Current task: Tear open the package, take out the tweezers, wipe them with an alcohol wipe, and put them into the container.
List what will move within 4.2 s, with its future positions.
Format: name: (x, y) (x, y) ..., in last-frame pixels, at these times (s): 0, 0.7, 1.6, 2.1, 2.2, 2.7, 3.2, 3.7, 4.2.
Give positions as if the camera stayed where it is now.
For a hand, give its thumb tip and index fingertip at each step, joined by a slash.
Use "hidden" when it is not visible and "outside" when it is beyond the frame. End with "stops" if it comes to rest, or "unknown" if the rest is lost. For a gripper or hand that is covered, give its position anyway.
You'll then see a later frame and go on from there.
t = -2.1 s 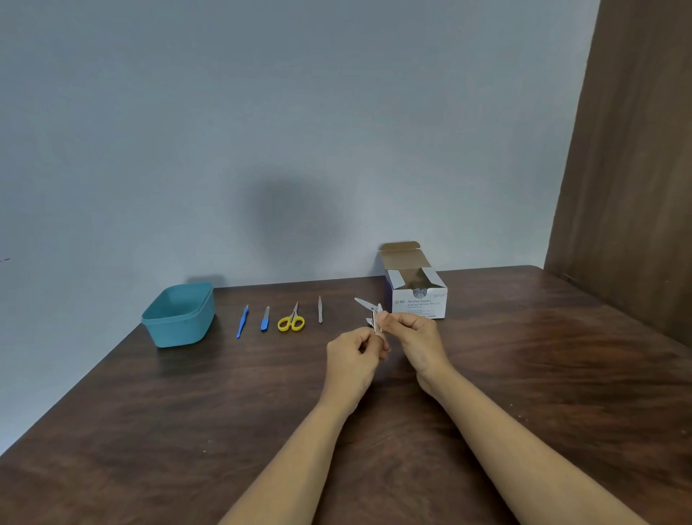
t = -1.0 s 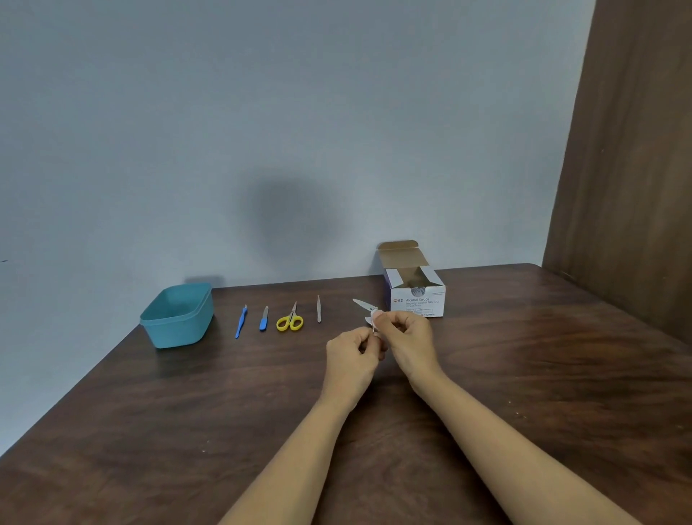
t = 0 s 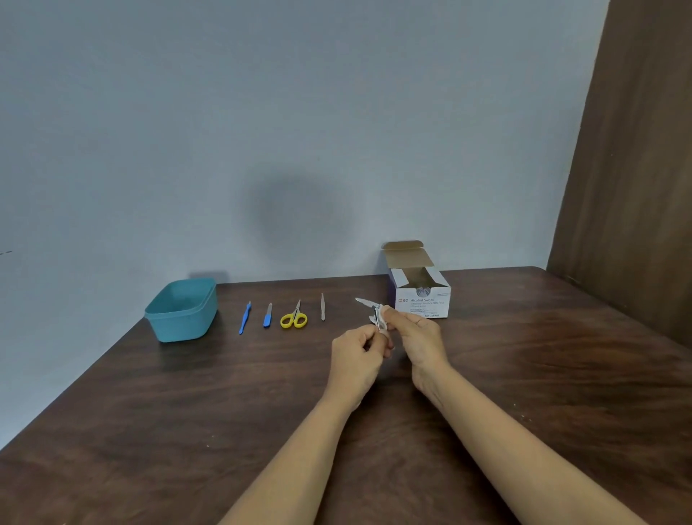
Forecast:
silver nail clipper with fold-out file: (377, 318) (381, 310) (373, 320) (371, 319) (371, 319) (372, 320) (370, 319) (370, 320) (382, 336)
white alcohol wipe: (383, 314) (382, 316) (377, 329) (376, 336) (376, 336) (376, 333) (374, 340) (388, 315) (390, 319)
left hand: (381, 335)/(393, 349) (382, 333)/(390, 346) (373, 319)/(383, 319) (369, 317)/(383, 318) (369, 316)/(384, 320) (372, 315)/(385, 323) (371, 314)/(380, 318) (373, 315)/(380, 321) (389, 333)/(397, 339)
right hand: (381, 307)/(378, 317) (377, 312)/(374, 335) (370, 330)/(362, 342) (374, 333)/(367, 343) (372, 334)/(366, 343) (370, 333)/(366, 340) (370, 336)/(369, 341) (386, 310)/(381, 315) (390, 319)/(392, 326)

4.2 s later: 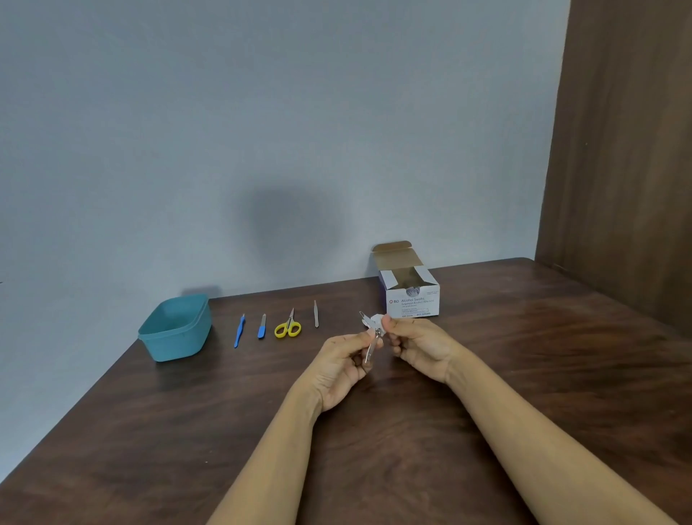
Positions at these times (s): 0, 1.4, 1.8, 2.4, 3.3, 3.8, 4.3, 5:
silver nail clipper with fold-out file: (372, 339) (366, 331) (371, 333) (379, 347) (379, 346) (365, 331) (350, 325) (349, 325)
white alcohol wipe: (378, 322) (392, 304) (381, 310) (381, 322) (379, 322) (375, 310) (362, 319) (355, 341)
left hand: (378, 335)/(387, 340) (369, 327)/(372, 336) (376, 330)/(381, 335) (384, 342)/(389, 348) (382, 338)/(388, 346) (365, 323)/(376, 327) (350, 320)/(355, 316) (350, 317)/(361, 321)
right hand: (379, 321)/(381, 328) (389, 298)/(390, 303) (380, 306)/(374, 311) (380, 319)/(375, 331) (374, 320)/(373, 329) (371, 307)/(372, 310) (361, 317)/(361, 319) (351, 336)/(357, 341)

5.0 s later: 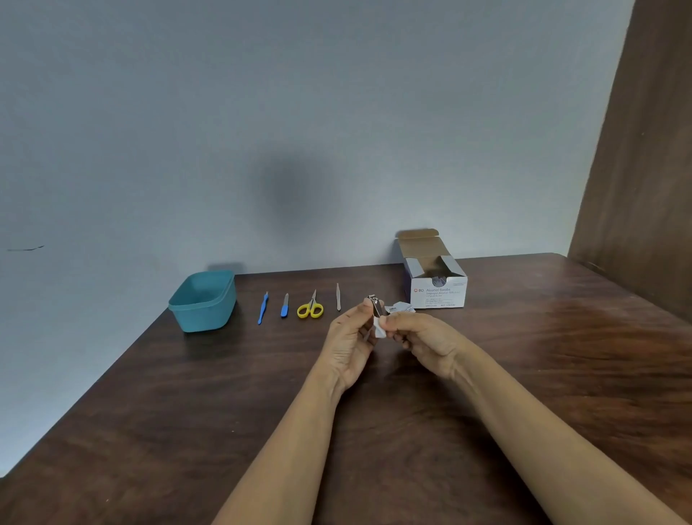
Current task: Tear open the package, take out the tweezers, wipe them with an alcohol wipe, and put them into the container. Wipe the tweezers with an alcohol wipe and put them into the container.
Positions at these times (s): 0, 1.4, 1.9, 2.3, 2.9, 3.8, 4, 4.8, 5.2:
silver nail clipper with fold-out file: (374, 311) (246, 247) (209, 292) hidden hidden hidden hidden hidden hidden
white alcohol wipe: (379, 327) (332, 305) (292, 290) (292, 293) (321, 277) (368, 283) (367, 283) (377, 306) (382, 313)
silver metal tweezers: (338, 297) (338, 297) (338, 297) (338, 297) (338, 297) hidden hidden (351, 313) (364, 327)
left hand: (376, 303)/(387, 308) (247, 233)/(251, 242) (212, 286)/(197, 275) (209, 289)/(203, 282) (223, 246)/(218, 245) (331, 291)/(328, 290) (331, 289)/(327, 291) (339, 324)/(345, 343) (353, 336)/(354, 350)
right hand: (376, 322)/(383, 327) (330, 302)/(329, 308) (293, 285)/(292, 294) (293, 289)/(293, 296) (321, 273)/(320, 282) (368, 285)/(371, 283) (368, 286)/(371, 283) (380, 305)/(379, 305) (382, 318)/(380, 313)

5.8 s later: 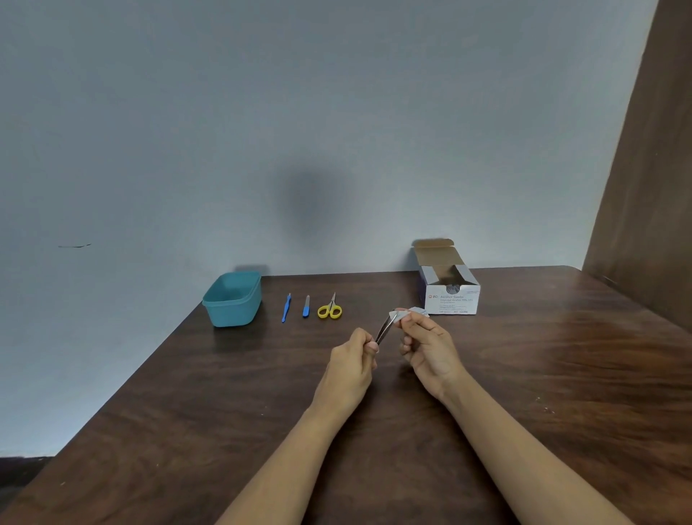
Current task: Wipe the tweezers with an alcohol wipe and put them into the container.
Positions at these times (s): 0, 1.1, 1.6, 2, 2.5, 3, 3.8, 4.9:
silver metal tweezers: (384, 330) (383, 330) (382, 330) (391, 331) (400, 336) (398, 333) (394, 335) (397, 340)
left hand: (374, 337)/(374, 350) (369, 337)/(371, 347) (367, 337)/(370, 347) (380, 336)/(380, 348) (395, 349)/(394, 369) (393, 348)/(392, 363) (383, 348)/(389, 361) (387, 351)/(391, 364)

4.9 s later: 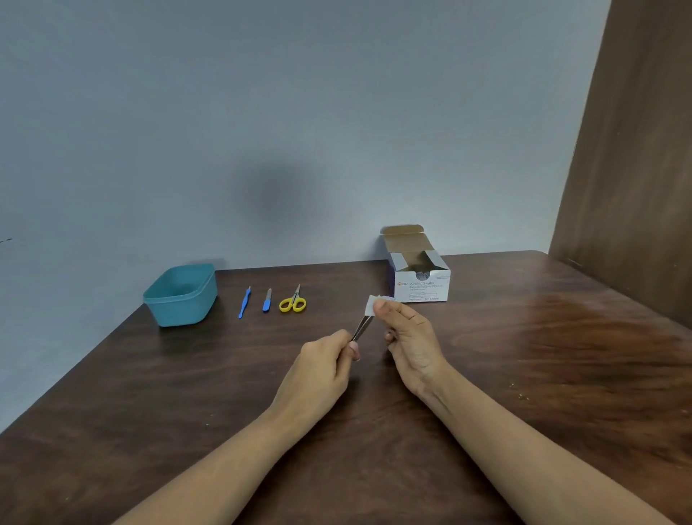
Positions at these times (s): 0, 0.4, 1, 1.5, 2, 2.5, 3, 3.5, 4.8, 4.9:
white alcohol wipe: (372, 305) (374, 307) (366, 311) (363, 315) (363, 316) (363, 312) (371, 307) (377, 305) (366, 309) (365, 310)
right hand: (373, 305)/(372, 305) (370, 305)/(373, 305) (365, 311)/(369, 311) (363, 314)/(364, 313) (362, 315)/(362, 317) (362, 310)/(368, 317) (372, 308)/(366, 306) (379, 302)/(371, 307) (362, 309)/(363, 310) (362, 308)/(361, 310)

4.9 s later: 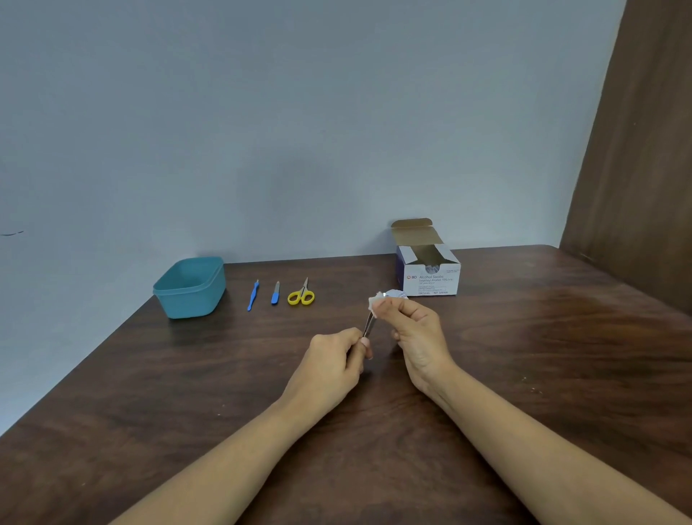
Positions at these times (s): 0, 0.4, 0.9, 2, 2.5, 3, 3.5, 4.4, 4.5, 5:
white alcohol wipe: (374, 304) (370, 307) (363, 313) (360, 319) (394, 298) (369, 314) (369, 315) (358, 328) (358, 327) (378, 304)
silver metal tweezers: (370, 323) (367, 321) (364, 314) (365, 309) (381, 321) (370, 316) (371, 310) (366, 310) (366, 310) (373, 316)
left hand: (363, 335)/(370, 353) (360, 334)/(367, 351) (360, 334)/(366, 351) (356, 338)/(358, 343) (366, 338)/(367, 345) (359, 338)/(360, 344) (356, 332)/(358, 332) (354, 334)/(352, 334) (354, 334)/(352, 333) (363, 337)/(364, 338)
right hand: (372, 303)/(370, 304) (368, 309)/(367, 309) (360, 313)/(361, 318) (358, 322)/(356, 327) (390, 294)/(390, 297) (364, 311)/(362, 325) (363, 315)/(364, 320) (356, 325)/(353, 334) (356, 325)/(353, 334) (379, 301)/(371, 313)

